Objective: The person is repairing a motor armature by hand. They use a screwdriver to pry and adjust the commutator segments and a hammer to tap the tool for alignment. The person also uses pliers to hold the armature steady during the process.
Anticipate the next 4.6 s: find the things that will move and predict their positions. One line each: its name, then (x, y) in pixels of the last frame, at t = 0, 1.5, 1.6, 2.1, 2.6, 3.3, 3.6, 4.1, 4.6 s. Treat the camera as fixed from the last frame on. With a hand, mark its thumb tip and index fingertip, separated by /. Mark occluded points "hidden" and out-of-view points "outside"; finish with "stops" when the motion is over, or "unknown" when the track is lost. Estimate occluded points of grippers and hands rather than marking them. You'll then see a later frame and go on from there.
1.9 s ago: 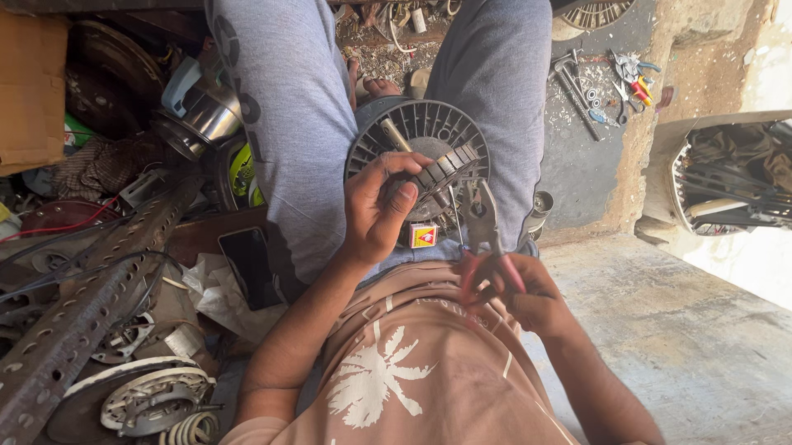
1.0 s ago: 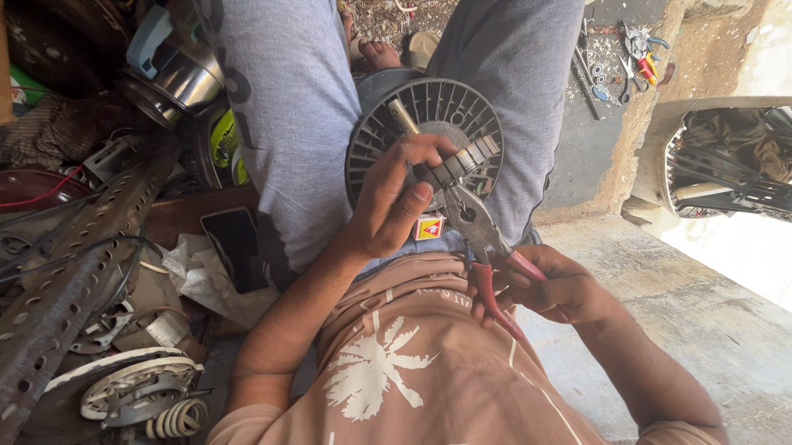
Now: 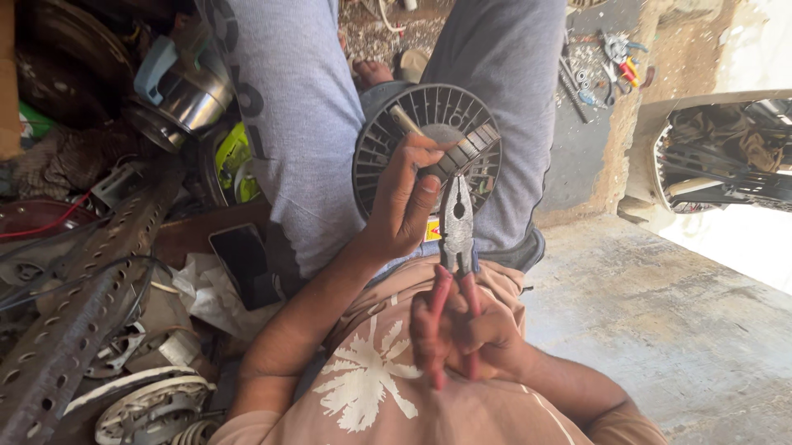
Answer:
red-handled pliers: (457, 250) (490, 223) (478, 237) (503, 244) (463, 221) (466, 226) (435, 232) (496, 231) (475, 225)
motor armature with shaft: (459, 155) (449, 160) (451, 168) (484, 155) (480, 145) (481, 152) (485, 151) (479, 159) (474, 156)
left hand: (434, 179)/(439, 160) (428, 194)/(429, 161) (423, 197)/(435, 160) (461, 173)/(481, 126) (452, 164)/(473, 118) (450, 165)/(468, 122) (451, 170)/(468, 122) (444, 170)/(459, 126) (435, 165)/(449, 125)
right hand: (468, 348)/(435, 318) (479, 288)/(458, 248) (471, 294)/(446, 263) (469, 294)/(451, 261) (464, 297)/(438, 266) (459, 295)/(437, 268) (450, 302)/(423, 278) (469, 294)/(442, 264) (472, 289)/(452, 272)

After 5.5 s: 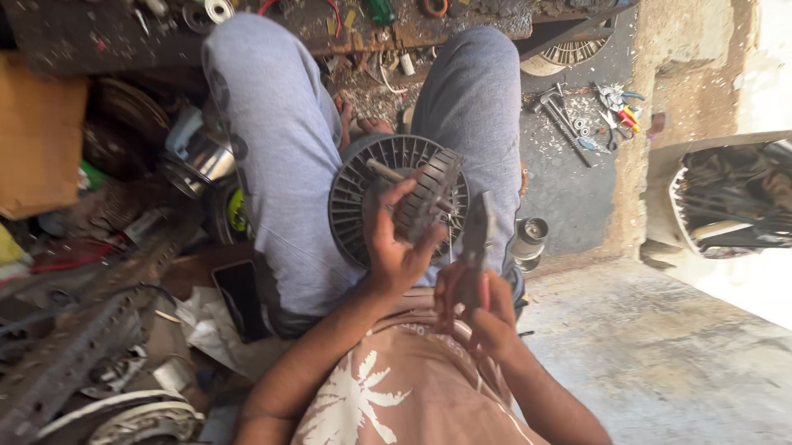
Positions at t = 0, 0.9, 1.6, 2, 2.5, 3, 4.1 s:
red-handled pliers: (474, 253) (512, 224) (527, 316) (489, 324) (438, 378) (447, 216) (433, 190)
motor armature with shaft: (428, 195) (426, 216) (413, 193) stops
left hand: (435, 226)/(412, 186) (432, 223)/(417, 201) (493, 356)/(505, 322) (473, 301)/(474, 291) (448, 345)/(419, 351) (539, 68)/(520, 107) (506, 59)/outside
right hand: (469, 312)/(447, 290) (504, 275)/(495, 246) (556, 364)/(523, 322) (542, 389)/(509, 370) outside/(495, 434) (616, 227)/(553, 224) (533, 120)/(537, 44)

